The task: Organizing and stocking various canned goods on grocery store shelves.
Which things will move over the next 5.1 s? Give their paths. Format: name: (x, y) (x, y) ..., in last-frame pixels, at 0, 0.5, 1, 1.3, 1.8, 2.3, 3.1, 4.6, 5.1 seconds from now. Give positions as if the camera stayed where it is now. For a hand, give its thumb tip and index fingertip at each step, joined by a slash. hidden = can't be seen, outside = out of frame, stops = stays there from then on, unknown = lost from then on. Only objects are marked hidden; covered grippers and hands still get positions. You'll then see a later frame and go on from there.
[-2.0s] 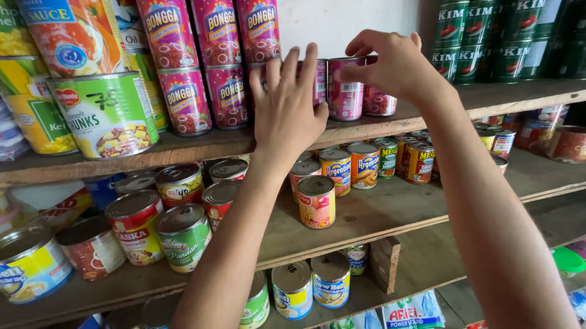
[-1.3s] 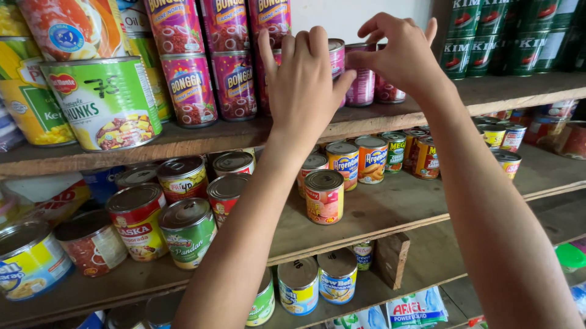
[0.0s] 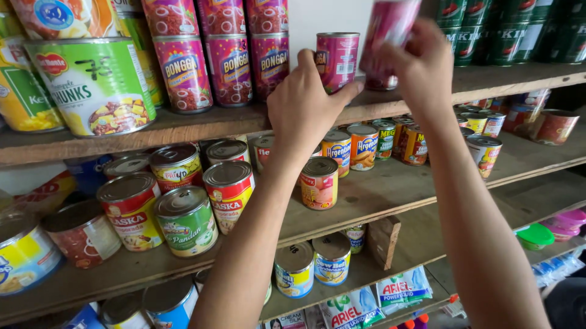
pink Bongga can: (389, 37) (334, 8) (334, 10) (335, 12) (338, 12) outside stops
pink Bongga can: (383, 75) (383, 75) (383, 75) (383, 75) (383, 75) (383, 63) outside hidden hidden
left hand: (360, 83)/(313, 69) (359, 82)/(314, 72) (355, 80)/(305, 27) (358, 78)/(308, 25) (359, 78)/(305, 29) (359, 80)/(307, 36) (363, 75)/(310, 12) (359, 79)/(314, 16) (360, 81)/(315, 18)
right hand: (381, 45)/(388, 35) (344, 1)/outside (345, 2)/(344, 3) (346, 2)/(344, 3) (356, 2)/outside (384, 69)/(400, 34) outside unknown

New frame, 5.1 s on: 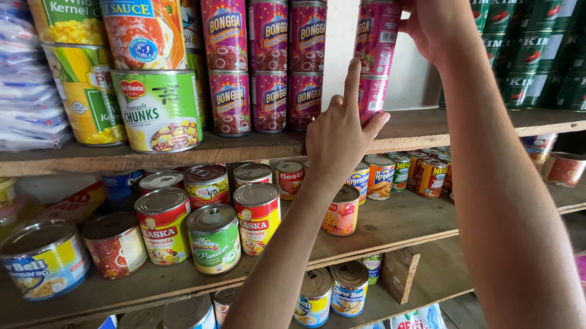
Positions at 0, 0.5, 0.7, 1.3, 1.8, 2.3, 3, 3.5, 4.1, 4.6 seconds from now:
pink Bongga can: (370, 100) (372, 98) (371, 98) (363, 110) (381, 106) (372, 108) (368, 107) (351, 101) (333, 110) (330, 115)
pink Bongga can: (377, 39) (377, 39) (378, 36) (378, 42) (398, 39) (386, 51) (377, 56) (358, 56) (335, 65) (331, 73)
pink Bongga can: hidden hidden hidden hidden (401, 4) outside outside (365, 2) (340, 15) (335, 26)
left hand: (389, 116)/(352, 61) (391, 115)/(354, 58) (390, 116)/(348, 59) (350, 160)/(331, 117) (305, 158)/(306, 136) (317, 160)/(320, 139) (325, 170)/(325, 145) (336, 167)/(338, 141) (335, 168)/(336, 144) (327, 169)/(327, 146)

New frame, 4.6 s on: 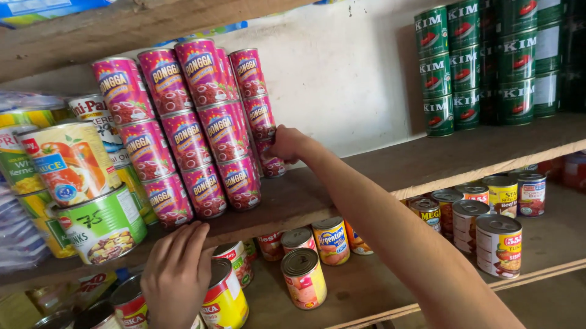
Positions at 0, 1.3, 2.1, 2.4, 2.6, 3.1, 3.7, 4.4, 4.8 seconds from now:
left hand: (209, 245)/(201, 225) (206, 242)/(195, 223) (204, 263)/(192, 256) outside outside outside unknown
right hand: (264, 157)/(279, 149) (280, 157)/(304, 147) unknown

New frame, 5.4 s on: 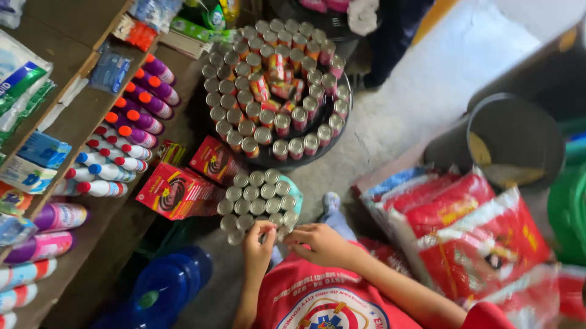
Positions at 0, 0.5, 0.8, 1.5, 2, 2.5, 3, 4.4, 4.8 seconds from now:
pink Bongga can: (296, 149) (296, 149) (296, 149) (296, 149) (295, 122) (308, 118) (313, 139) (291, 159) (251, 235)
left hand: (272, 229)/(273, 226) (338, 196)/(336, 193) (321, 188)/(319, 187) (300, 158)/(298, 159) (321, 137)/(318, 138) (321, 134)/(292, 133) (325, 136)/(303, 145) (307, 155)/(287, 166) (283, 225)/(245, 255)
right hand: (292, 251)/(287, 245) (343, 164)/(336, 159) (334, 179)/(326, 176) (317, 117)/(312, 107) (301, 135)/(292, 120) (315, 128)/(305, 113) (293, 129)/(281, 120) (303, 158)/(281, 166) (248, 217)/(237, 226)

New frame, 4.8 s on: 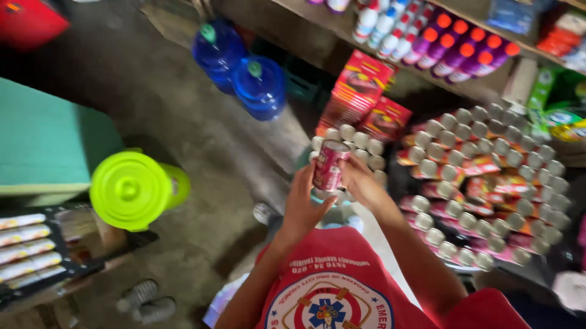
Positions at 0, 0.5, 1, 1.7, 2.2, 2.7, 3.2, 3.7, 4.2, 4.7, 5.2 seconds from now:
pink Bongga can: (331, 166) (268, 136) (277, 82) (318, 7) outside outside hidden hidden hidden hidden hidden
left hand: (336, 198)/(312, 160) (250, 158)/(226, 125) (247, 95)/(244, 52) (298, 14)/outside outside outside unknown
right hand: (341, 163)/(330, 151) (255, 133)/(248, 118) (257, 74)/(268, 53) outside outside outside unknown

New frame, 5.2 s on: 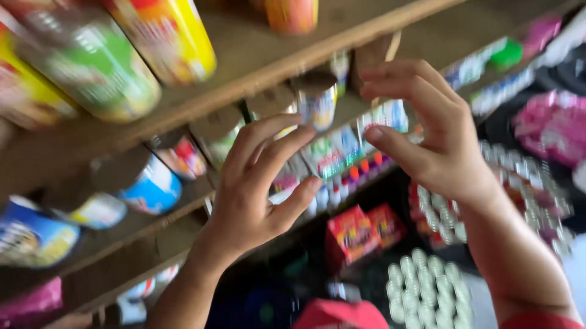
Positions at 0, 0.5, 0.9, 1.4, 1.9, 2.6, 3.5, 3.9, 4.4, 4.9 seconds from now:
pink Bongga can: (495, 238) (495, 238) (495, 238) (495, 238) (495, 238) (495, 238) (495, 238) (491, 224) (529, 233) (505, 290)
left hand: (318, 180)/(310, 132) (344, 268)/(346, 249) (391, 317)/(394, 306) outside outside (468, 309)/(473, 306) (540, 255)/(536, 255) (530, 253)/(525, 251) (549, 259)/(513, 235) (483, 305)/(496, 299)
right hand: (369, 130)/(372, 95) (407, 266)/(402, 246) (420, 319)/(418, 307) outside outside (541, 328)/(540, 319) (495, 234)/(495, 208) (490, 233)/(486, 214) (531, 224)/(511, 217) (535, 283)/(488, 266)

